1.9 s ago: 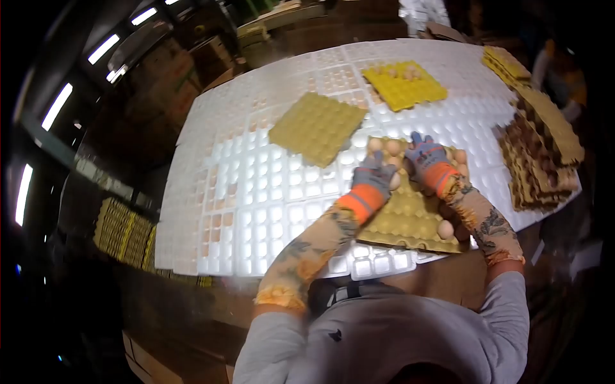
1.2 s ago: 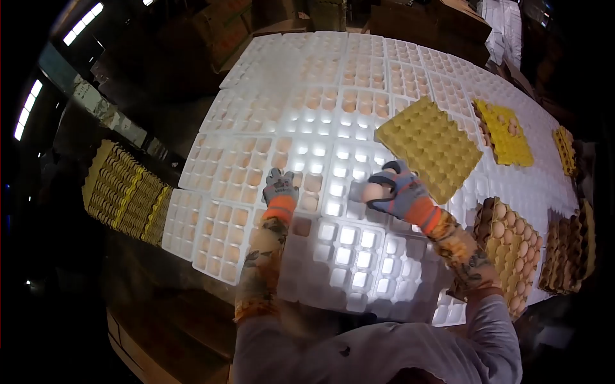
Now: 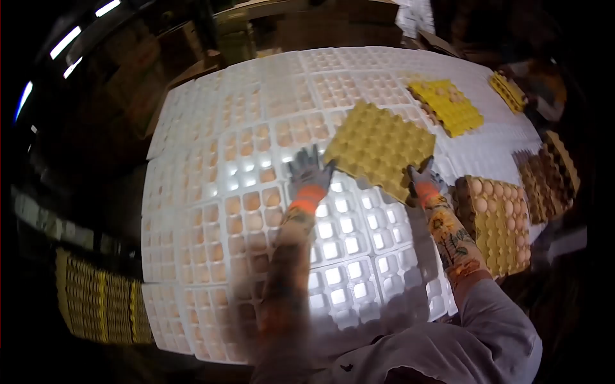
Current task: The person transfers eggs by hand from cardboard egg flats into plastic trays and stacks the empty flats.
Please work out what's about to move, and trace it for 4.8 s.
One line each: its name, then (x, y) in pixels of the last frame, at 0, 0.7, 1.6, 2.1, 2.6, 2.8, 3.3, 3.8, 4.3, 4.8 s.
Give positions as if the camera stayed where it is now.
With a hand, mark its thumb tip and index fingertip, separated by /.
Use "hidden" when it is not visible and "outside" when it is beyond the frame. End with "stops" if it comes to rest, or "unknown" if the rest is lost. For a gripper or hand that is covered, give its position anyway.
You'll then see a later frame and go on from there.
olive cardboard egg flat: (381, 151) (174, 284) (189, 289) stops
handful of brown eggs: hidden hidden (476, 190) (483, 175) (259, 232) (199, 189) hidden hidden hidden hidden
handful of brown eggs: hidden hidden (510, 192) (492, 187) (468, 146) (358, 174) (233, 158) hidden hidden hidden
left hand: (331, 164)/(313, 147) (191, 336)/(184, 337) (480, 184)/(474, 178) (483, 184)/(478, 169) (268, 231)/(251, 224) (207, 191)/(192, 185) (215, 174)/(211, 165) (207, 176)/(200, 169) (329, 174)/(324, 160) (513, 229)/(514, 210)
right hand: (410, 169)/(432, 158) (513, 207)/(507, 174) (515, 191)/(509, 185) (496, 196)/(495, 177) (469, 151)/(464, 144) (357, 185)/(356, 168) (233, 166)/(232, 156) (227, 174)/(217, 164) unknown

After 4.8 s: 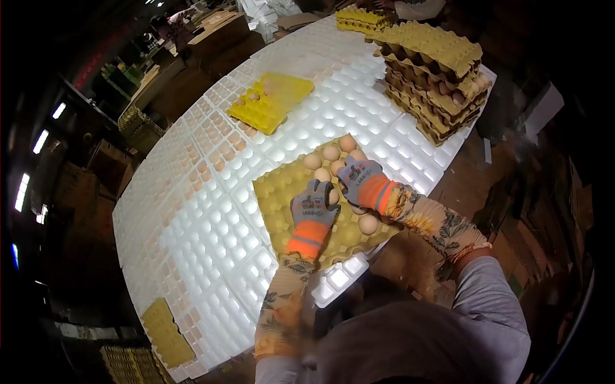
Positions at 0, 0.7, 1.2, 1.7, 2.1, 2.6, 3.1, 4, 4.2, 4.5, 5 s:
handful of brown eggs: (332, 196) (304, 169) (306, 153) (215, 360) (201, 360) (207, 370) hidden hidden hidden hidden hidden
handful of brown eggs: (340, 169) (342, 166) (353, 138) (328, 147) (210, 314) (194, 337) hidden hidden hidden hidden hidden
handful of brown eggs: hidden hidden hidden hidden hidden hidden hidden (359, 213) (332, 214) (358, 203) (334, 179)
handful of brown eggs: hidden hidden hidden hidden hidden hidden hidden (390, 171) (393, 200) (396, 198) (367, 165)
left hand: (338, 204)/(328, 182) (310, 174)/(300, 153) (313, 164)/(295, 152) (217, 353)/(209, 356) (204, 359)/(196, 357) (204, 371)/(200, 365) (216, 350)/(210, 349) (365, 220)/(350, 196) (333, 202)/(328, 196) (362, 214)/(348, 195) (350, 180)/(337, 162)
right hand: (344, 189)/(345, 176) (349, 154)/(350, 156) (346, 135)/(331, 124) (333, 144)/(327, 132) (214, 319)/(205, 305) (200, 343)/(194, 335) (198, 336)/(188, 326) (392, 175)/(383, 167) (396, 199)/(390, 189) (395, 197)/(380, 184) (373, 171)/(364, 155)

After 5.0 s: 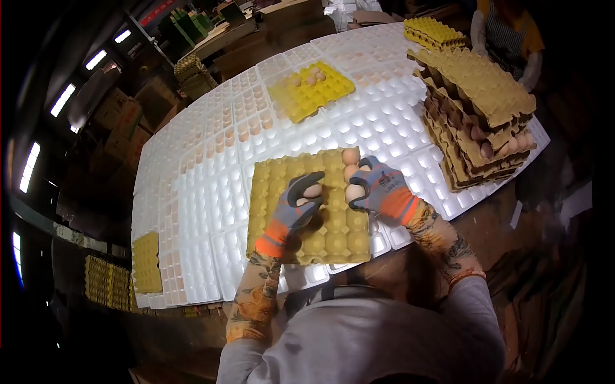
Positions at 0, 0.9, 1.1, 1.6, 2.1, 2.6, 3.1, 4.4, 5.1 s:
olive cardboard egg flat: (309, 206) (309, 206) (309, 206) (309, 206) (309, 206) (306, 197) (137, 259) (146, 262) (146, 262)
brown egg: (351, 156) (351, 156) (351, 156) (351, 156) (351, 156) (251, 196) (171, 231) hidden (236, 256)
handful of brown eggs: (310, 193) (189, 295) (178, 287) (171, 272) hidden hidden hidden hidden hidden
handful of brown eggs: (356, 190) (199, 288) (186, 279) hidden hidden hidden hidden hidden hidden
left hand: (323, 200)/(323, 177) (195, 295)/(184, 291) (185, 286)/(177, 279) (167, 269)/(166, 263) (197, 257)/(189, 248) (249, 218)/(242, 207) (138, 290)/(137, 289) (168, 245)/(163, 234) (236, 245)/(238, 244)
right hand: (359, 199)/(357, 179) (198, 297)/(197, 280) (188, 286)/(186, 275) (176, 252)/(173, 246) (223, 219)/(222, 200) (356, 147)/(359, 137) (173, 222)/(174, 214) (318, 225)/(317, 212) (328, 194)/(330, 190)

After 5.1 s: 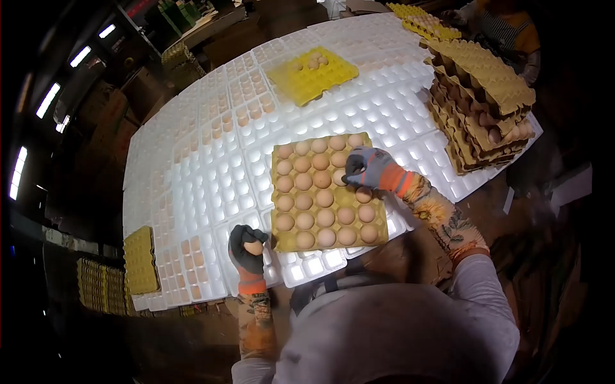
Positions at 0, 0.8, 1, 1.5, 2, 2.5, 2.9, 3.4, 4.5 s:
handful of brown eggs: (341, 177) (303, 187) (305, 191) (207, 260) (200, 251) hidden hidden hidden hidden
handful of brown eggs: hidden hidden hidden hidden hidden hidden (326, 207) (332, 219) (234, 251)
left hand: (251, 234)/(254, 233) (304, 224)/(305, 213) (292, 228)/(285, 213) (204, 278)/(195, 272) (197, 289)/(196, 279) (226, 279)/(219, 269) (287, 235)/(287, 214) (285, 209)/(282, 196) (232, 278)/(221, 267)
right hand: (350, 176)/(350, 172) (321, 200)/(316, 197) (314, 200)/(300, 183) (213, 267)/(208, 254) (201, 244)/(195, 233) (233, 234)/(238, 220) (328, 201)/(327, 195) (337, 226)/(324, 210) (241, 259)/(234, 241)

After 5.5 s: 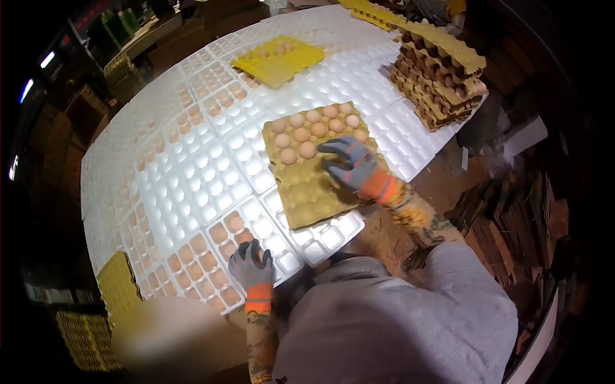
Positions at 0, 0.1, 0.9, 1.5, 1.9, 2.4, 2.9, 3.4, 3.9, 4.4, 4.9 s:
handful of brown eggs: hidden hidden (412, 155) (394, 144) (369, 143) (228, 197) hidden hidden hidden hidden hidden
handful of brown eggs: hidden hidden hidden (316, 148) (292, 150) (217, 195) (170, 228) hidden hidden hidden hidden
handful of brown eggs: hidden hidden hidden hidden hidden hidden hidden hidden (266, 146) (279, 132) (230, 173)
handful of brown eggs: hidden hidden hidden hidden hidden hidden hidden hidden (317, 111) (306, 104) (295, 108)
left hand: (267, 252)/(257, 242) (273, 246)/(261, 235) (350, 177)/(344, 167) (325, 151)/(313, 132) (297, 164)/(280, 156) (194, 216)/(185, 212) (160, 216)/(162, 208) (198, 186)/(192, 177) (265, 150)/(261, 138) (282, 138)/(274, 123) (278, 116)/(277, 111)
right hand: (326, 174)/(317, 155) (369, 168)/(360, 149) (414, 154)/(403, 153) (396, 150)/(382, 136) (375, 153)/(367, 137) (236, 206)/(230, 193) (190, 194)/(190, 184) (285, 140)/(279, 128) (320, 115)/(321, 117) (308, 105)/(299, 98) (300, 121)/(289, 111)

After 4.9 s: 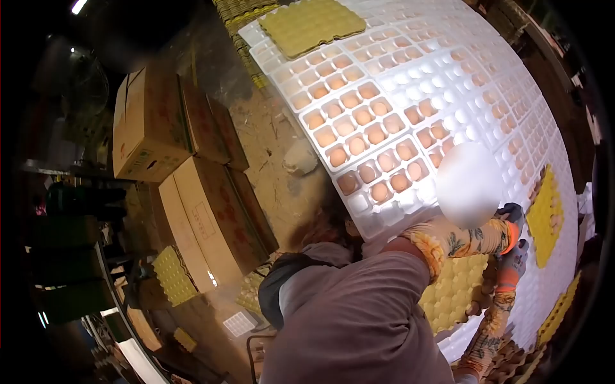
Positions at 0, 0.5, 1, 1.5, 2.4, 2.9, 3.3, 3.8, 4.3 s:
handful of brown eggs: (474, 180) (433, 121) (416, 79) (400, 48) hidden hidden hidden hidden hidden
handful of brown eggs: (515, 253) (513, 240) (406, 92) hidden hidden hidden hidden hidden hidden
handful of brown eggs: hidden hidden hidden hidden (478, 345) (492, 333) (500, 300) (504, 321) (508, 306)
handful of brown eggs: hidden hidden hidden hidden (505, 275) (501, 266) (511, 244) (505, 273) (524, 225)
left hand: (509, 230)/(511, 227) (438, 134)/(436, 113) (385, 84)/(387, 71) (406, 43)/(411, 45) (484, 297)/(498, 295) (502, 271)/(505, 265) (523, 249)/(526, 249) (508, 280)/(513, 274) (538, 216)/(537, 220)
right hand: (500, 252)/(511, 242) (508, 243)/(518, 237) (400, 94)/(411, 88) (426, 78)/(429, 67) (489, 339)/(488, 333) (498, 331)/(506, 320) (493, 306)/(502, 301) (510, 325)/(513, 311) (509, 315)/(510, 303)

